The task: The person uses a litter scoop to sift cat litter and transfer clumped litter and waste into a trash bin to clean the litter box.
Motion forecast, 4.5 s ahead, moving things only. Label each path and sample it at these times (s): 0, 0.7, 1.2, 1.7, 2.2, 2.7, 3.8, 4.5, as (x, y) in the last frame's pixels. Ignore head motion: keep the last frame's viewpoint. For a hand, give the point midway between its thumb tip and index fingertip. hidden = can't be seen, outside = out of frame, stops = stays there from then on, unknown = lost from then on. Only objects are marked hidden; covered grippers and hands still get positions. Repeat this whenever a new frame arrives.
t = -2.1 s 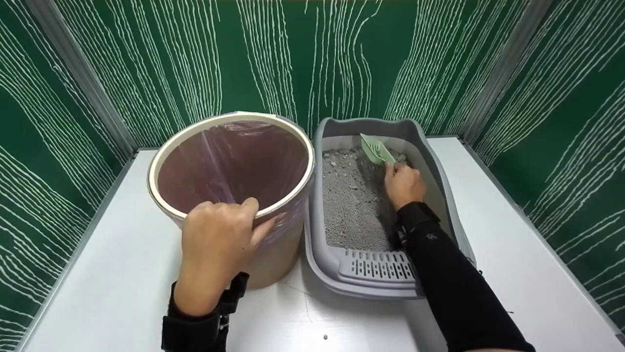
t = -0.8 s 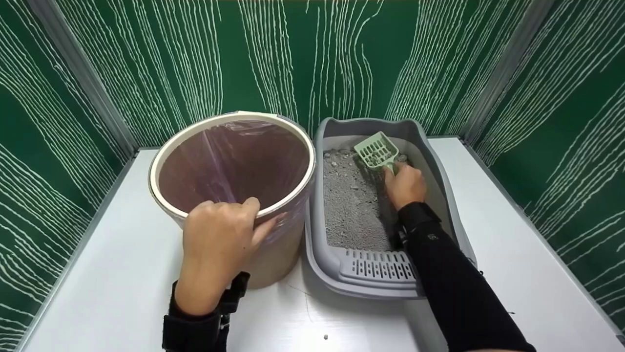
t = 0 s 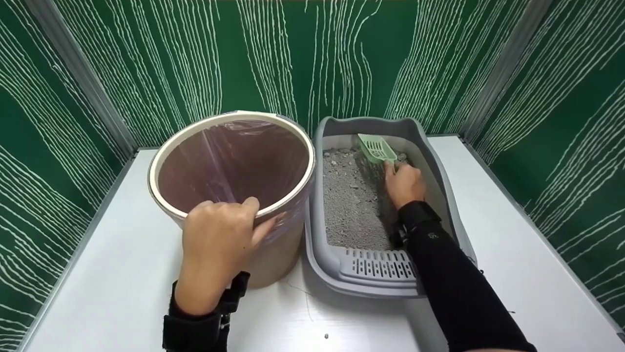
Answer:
green slotted litter scoop: (378, 150) (377, 147) (358, 109) (271, 130) (256, 148) (252, 170) (383, 151) (388, 204)
right hand: (400, 165) (405, 158) (389, 118) (314, 133) (301, 153) (308, 153) (407, 146) (413, 191)

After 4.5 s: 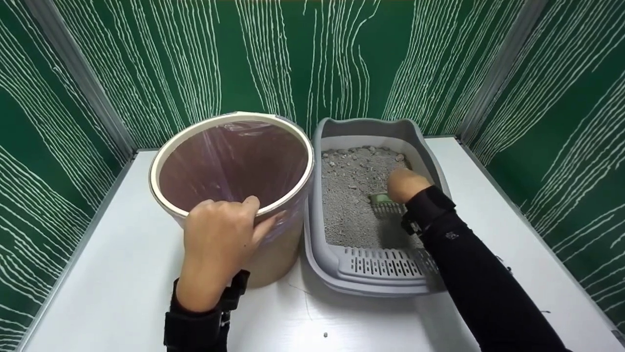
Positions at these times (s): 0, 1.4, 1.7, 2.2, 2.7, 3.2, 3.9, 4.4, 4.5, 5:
green slotted litter scoop: (386, 203) (378, 184) (379, 182) (380, 181) (385, 155) (383, 152) (378, 150) (375, 147) (374, 148) (372, 153)
right hand: (410, 191) (402, 186) (398, 188) (400, 185) (403, 167) (401, 164) (396, 166) stops

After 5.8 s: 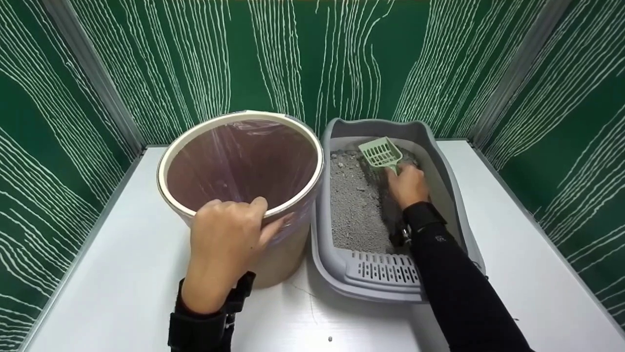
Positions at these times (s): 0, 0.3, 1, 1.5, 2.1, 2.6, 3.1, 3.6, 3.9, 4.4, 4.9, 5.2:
green slotted litter scoop: (382, 154) (381, 151) (381, 127) (303, 109) (259, 158) (318, 88) (377, 224) (359, 218) (356, 206) (360, 194) (361, 170) (367, 161)
right hand: (404, 171) (404, 170) (406, 140) (344, 124) (318, 153) (367, 109) (393, 221) (397, 217) (391, 212) (383, 197) (386, 182) (392, 176)

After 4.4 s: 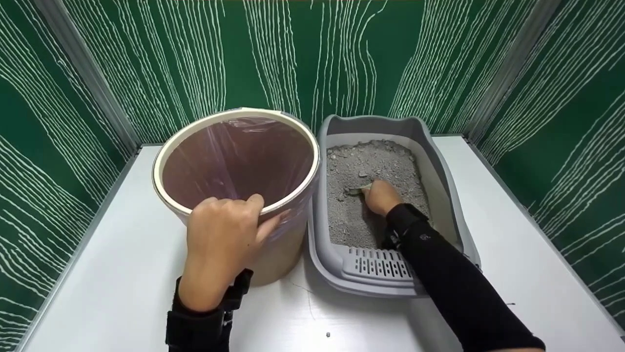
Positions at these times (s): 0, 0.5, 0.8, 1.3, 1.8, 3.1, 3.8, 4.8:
green slotted litter scoop: (356, 190) (358, 166) (363, 157) stops
right hand: (380, 192) (383, 177) (388, 171) (390, 173) (390, 173) (391, 166) (391, 171) (391, 171)

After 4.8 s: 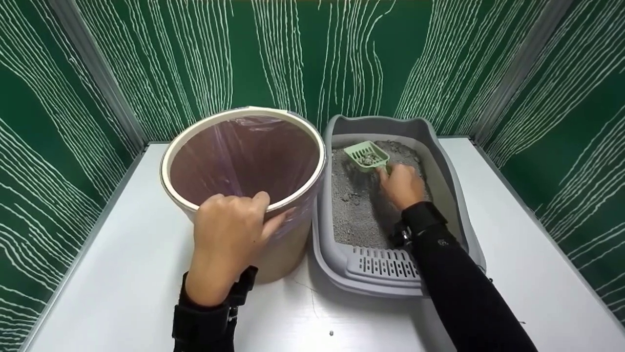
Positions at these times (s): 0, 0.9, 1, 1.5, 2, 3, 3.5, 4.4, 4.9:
green slotted litter scoop: (368, 156) (327, 91) (310, 99) (276, 132) (263, 147) (377, 171) (350, 230) (336, 196) (340, 189)
right hand: (396, 172) (367, 109) (351, 115) (322, 137) (324, 143) (415, 175) (386, 229) (367, 203) (362, 192)

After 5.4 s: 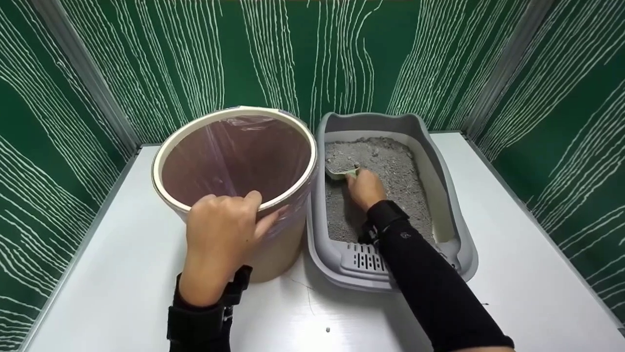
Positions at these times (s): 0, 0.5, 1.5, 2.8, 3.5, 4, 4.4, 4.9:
green slotted litter scoop: (341, 168) (350, 155) (349, 153) (350, 152) (350, 151) (351, 146) (354, 124) (297, 106)
right hand: (364, 176) (373, 169) (373, 168) (373, 165) (374, 166) (375, 162) (379, 138) (336, 124)

